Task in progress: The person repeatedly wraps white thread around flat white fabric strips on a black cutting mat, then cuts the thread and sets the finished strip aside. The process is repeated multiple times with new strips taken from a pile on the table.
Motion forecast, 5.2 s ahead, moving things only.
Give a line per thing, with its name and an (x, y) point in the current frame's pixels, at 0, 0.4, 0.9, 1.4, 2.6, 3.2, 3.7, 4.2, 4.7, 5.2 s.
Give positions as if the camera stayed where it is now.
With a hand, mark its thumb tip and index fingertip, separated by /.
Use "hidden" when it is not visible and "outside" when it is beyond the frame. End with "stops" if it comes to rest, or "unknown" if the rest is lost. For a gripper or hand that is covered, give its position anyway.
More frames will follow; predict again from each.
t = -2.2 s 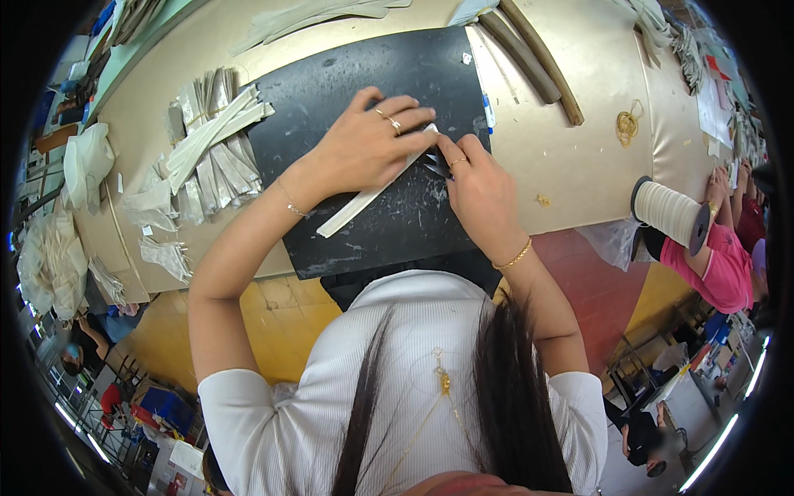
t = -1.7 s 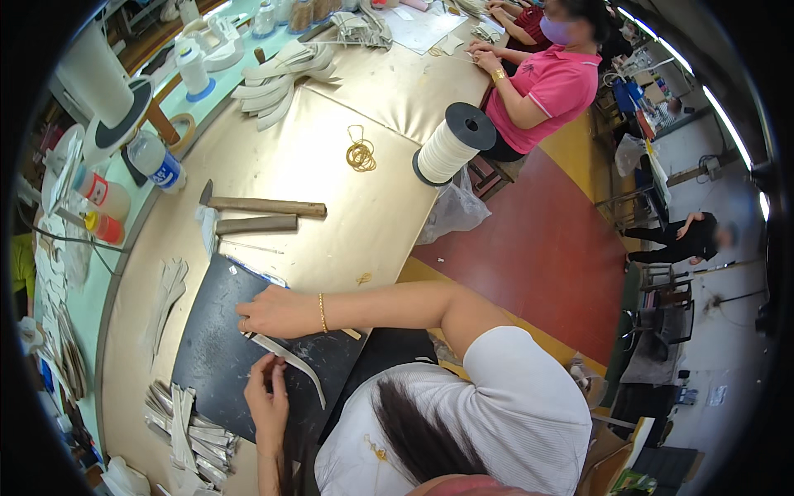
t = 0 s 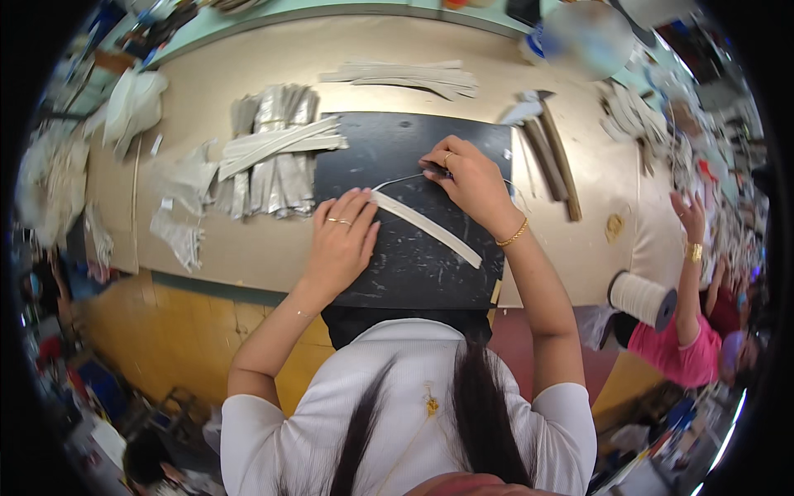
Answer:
white fabric strip: (429, 226) (428, 222) (430, 223) (433, 222) (397, 205) (393, 204) (424, 220) (429, 223) (429, 224) (417, 217)
purple-handled thread snips: (437, 172) (404, 176) (409, 176) hidden (406, 223) (401, 224) (442, 229) (438, 217) (417, 205) (431, 235)
thin flat white thread: (399, 180) (388, 183) (387, 183) (385, 186) (473, 184) (474, 183) (419, 206) (411, 207) (399, 197) (490, 203)
left hand: (371, 227)/(370, 205) (377, 229)/(378, 207) (378, 229)/(378, 207) (380, 229)/(382, 208) (378, 223)/(382, 199) (372, 218)/(368, 188) (380, 223)/(388, 199) stops
right hand: (431, 174)/(428, 161) (401, 180)/(403, 167) (395, 176)/(402, 175) (382, 180)/(398, 173) (413, 213)/(393, 193) (408, 213)/(395, 195) (450, 227)/(434, 205) (432, 223)/(433, 206) (422, 209)/(413, 195) (439, 228)/(420, 210)

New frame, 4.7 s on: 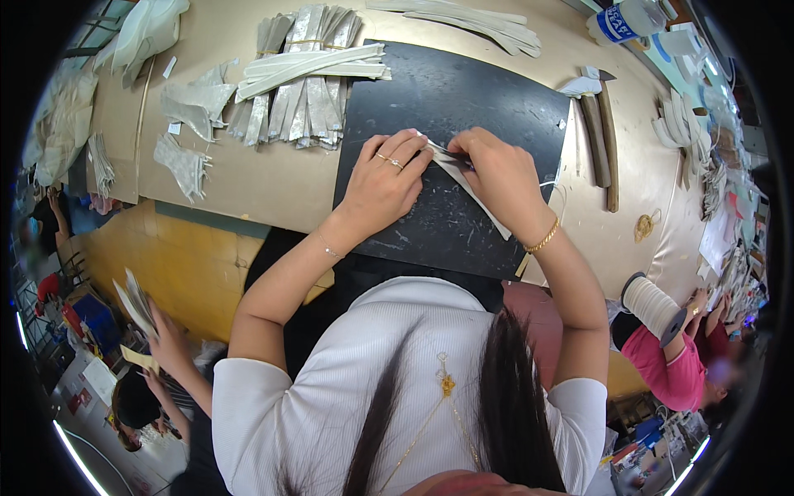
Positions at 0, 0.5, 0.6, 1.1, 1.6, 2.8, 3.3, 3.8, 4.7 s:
white fabric strip: (466, 184) (455, 172) (456, 173) (453, 172) (449, 167) (466, 180) stops
purple-handled thread snips: (458, 160) (466, 195) (465, 195) (461, 197) (459, 197) (473, 177) (475, 169) (486, 201) (480, 212)
thin flat white thread: (439, 148) (536, 176) (537, 177) (535, 178) (536, 178) (460, 163) (459, 164) (539, 178) (539, 193)
left hand: (414, 176)/(430, 152) (412, 172)/(432, 147) (412, 173)/(433, 148) (417, 178)/(439, 159) (396, 158)/(407, 131) (416, 182)/(425, 151) (436, 197)/(448, 167) (436, 193)/(454, 164) (435, 193)/(454, 165)
right hand: (462, 166)/(456, 149) (476, 190)/(460, 166) (476, 190)/(461, 165) (473, 192)/(460, 166) (470, 191)/(459, 166) (478, 180)/(465, 157) (480, 170)/(473, 158) (494, 202)/(481, 178) (493, 213)/(480, 182)

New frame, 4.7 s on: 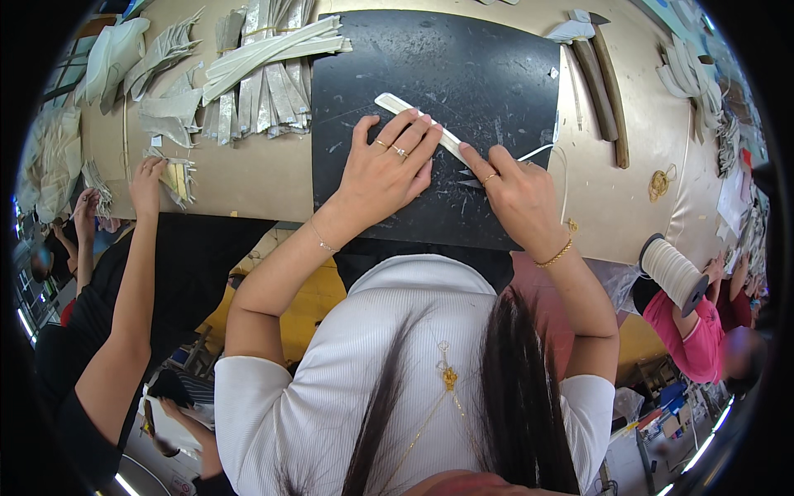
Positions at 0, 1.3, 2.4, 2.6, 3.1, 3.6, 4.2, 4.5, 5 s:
white fabric strip: (452, 143) (465, 153) (465, 149) (465, 150) (465, 147) (463, 148) (475, 150) (473, 167) (518, 212)
purple-handled thread snips: (473, 179) (501, 205) (498, 214) (497, 215) (500, 217) (507, 228) (530, 235) (511, 245) (514, 233)
thin flat white thread: (536, 151) (552, 173) (549, 176) (549, 176) (552, 179) (554, 190) (553, 183) (557, 176) (551, 185)
left hand: (422, 163)/(437, 131) (433, 175)/(458, 144) (449, 205)/(475, 172) (449, 205)/(475, 171) (462, 216)/(486, 183) (463, 214)/(488, 182) (469, 179)/(480, 155) (471, 183)/(471, 169) (488, 189)/(471, 190)
right hand: (487, 178)/(468, 146) (513, 198)/(493, 173) (511, 213)/(500, 185) (510, 213)/(500, 185) (513, 217)/(502, 189) (521, 225)/(505, 197) (509, 230)/(522, 200) (511, 229)/(499, 211) (523, 222)/(505, 192)

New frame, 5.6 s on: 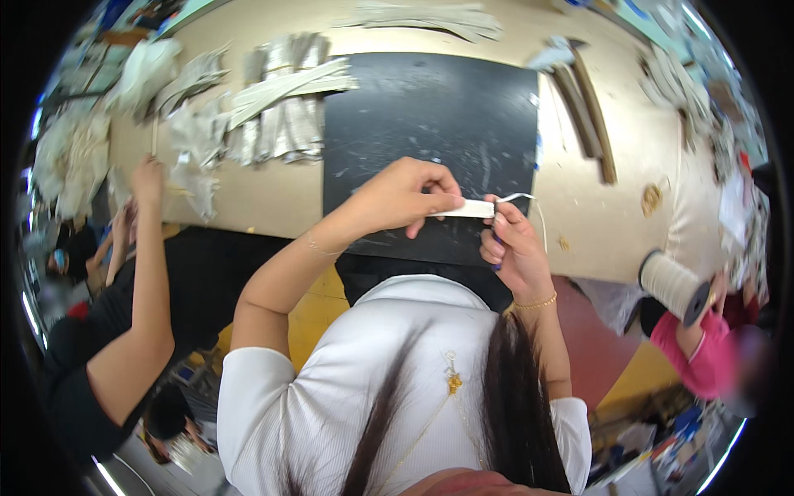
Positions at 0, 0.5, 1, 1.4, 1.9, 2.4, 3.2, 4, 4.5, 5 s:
white fabric strip: (449, 207) (271, 88) (277, 85) stops
purple-handled thread snips: (498, 236) (486, 196) (535, 192) (548, 195) (577, 199) (573, 205) (567, 205) (572, 203) (593, 204) (509, 184)
thin flat white thread: (519, 196) (519, 196) (509, 168) (517, 161) (554, 162) (548, 167) (538, 169) (545, 174) (574, 167) (457, 174)
white fabric strip: hidden hidden hidden hidden hidden hidden (438, 9) (499, 24) outside (398, 93)
white fabric strip: hidden hidden hidden hidden hidden hidden hidden hidden (556, 9) (547, 193)
left hand: (459, 202)/(452, 206) (316, 84)/(310, 77) (372, 32)/(367, 19) (382, 22)/(373, 14) (397, 36)/(395, 34) (405, 28)/(395, 25) (426, 11)/(412, 12) (502, 41)/(483, 39) outside (374, 77)/(361, 88)
right hand: (495, 217)/(486, 197) (485, 179)/(464, 162) (513, 187)/(528, 182) (523, 182)/(530, 181) (549, 184)/(550, 181) (547, 189)/(547, 186) (540, 187)/(539, 184) (545, 189)/(543, 186) (567, 191)/(563, 187) (473, 188)/(472, 178)

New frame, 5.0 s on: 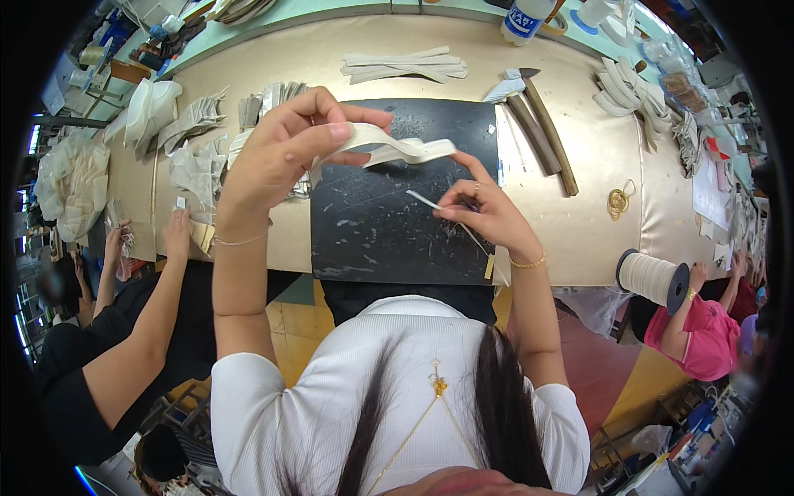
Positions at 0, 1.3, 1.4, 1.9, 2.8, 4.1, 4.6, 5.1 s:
purple-handled thread snips: (473, 205) (486, 226) (471, 210) (522, 201) (625, 293) (464, 214) (460, 209) (447, 208)
thin flat white thread: (426, 201) (461, 193) (438, 181) (485, 174) (570, 294) (423, 202) (421, 192) (405, 205)
white fabric strip: (366, 133) (390, 184) (393, 180) (412, 186) (456, 233) (415, 227) stops
white fabric strip: (416, 154) (418, 190) (419, 191) (429, 172) stops
left hand: (347, 121)/(339, 130) (366, 177)/(376, 181) (372, 173)/(379, 182) (395, 179)/(395, 190) (470, 199)/(471, 177) (405, 224)/(403, 207) (383, 213)/(377, 203) (391, 248)/(391, 219)
right hand: (440, 212)/(439, 204) (465, 206)/(464, 211) (449, 191)/(446, 197) (496, 193)/(497, 198) (603, 304)/(604, 297) (440, 217)/(436, 218) (439, 209)/(432, 206) (418, 211)/(419, 216)

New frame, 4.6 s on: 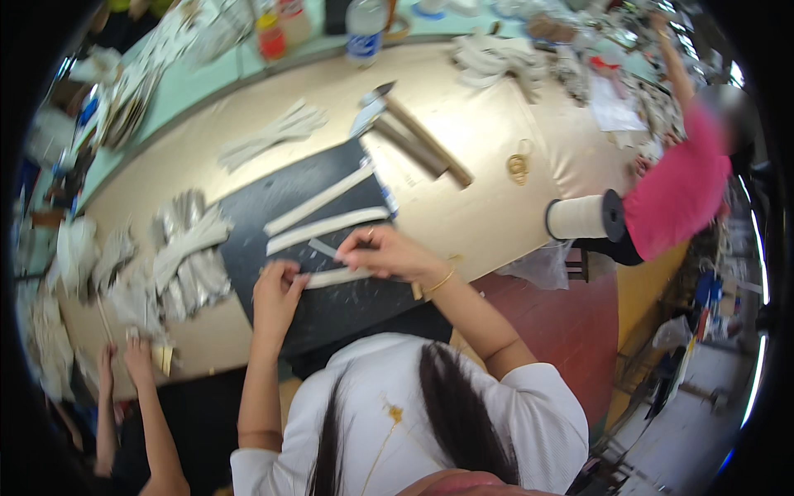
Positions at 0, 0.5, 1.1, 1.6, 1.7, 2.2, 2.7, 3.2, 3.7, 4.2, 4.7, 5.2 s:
purple-handled thread snips: (366, 249) (355, 253) (343, 259) (340, 260) (339, 259) (367, 255) (364, 255) (364, 256) (405, 251) (415, 251) (414, 253) (401, 258)
thin flat white thread: (325, 249) (318, 266) (316, 275) (316, 274) (318, 275) (334, 273) (339, 273) (346, 272) (368, 269) (377, 268) stops
white fabric strip: (337, 277) (334, 277) (328, 279) (328, 278) (328, 279) (348, 274) (346, 275) (348, 275) (360, 273) (362, 274) (357, 276) (349, 279)
left hand: (304, 278)/(296, 272) (325, 307)/(313, 283) (328, 308)/(314, 284) (327, 308)/(314, 284) (325, 308)/(313, 283) (327, 305)/(312, 276) (332, 305)/(327, 277) (345, 306)/(341, 274) (354, 304)/(345, 274) (359, 305)/(353, 274) (376, 306)/(371, 273) (390, 316)/(387, 281)
right hand: (346, 258)/(341, 257) (331, 266)/(334, 270) (325, 272)/(335, 274) (325, 272)/(335, 274) (324, 272)/(336, 274) (349, 267)/(368, 269) (349, 268)/(367, 269) (350, 270)/(364, 266) (383, 266)/(399, 261) (395, 262)/(412, 261) (396, 263)/(412, 260) (385, 266)/(400, 261)

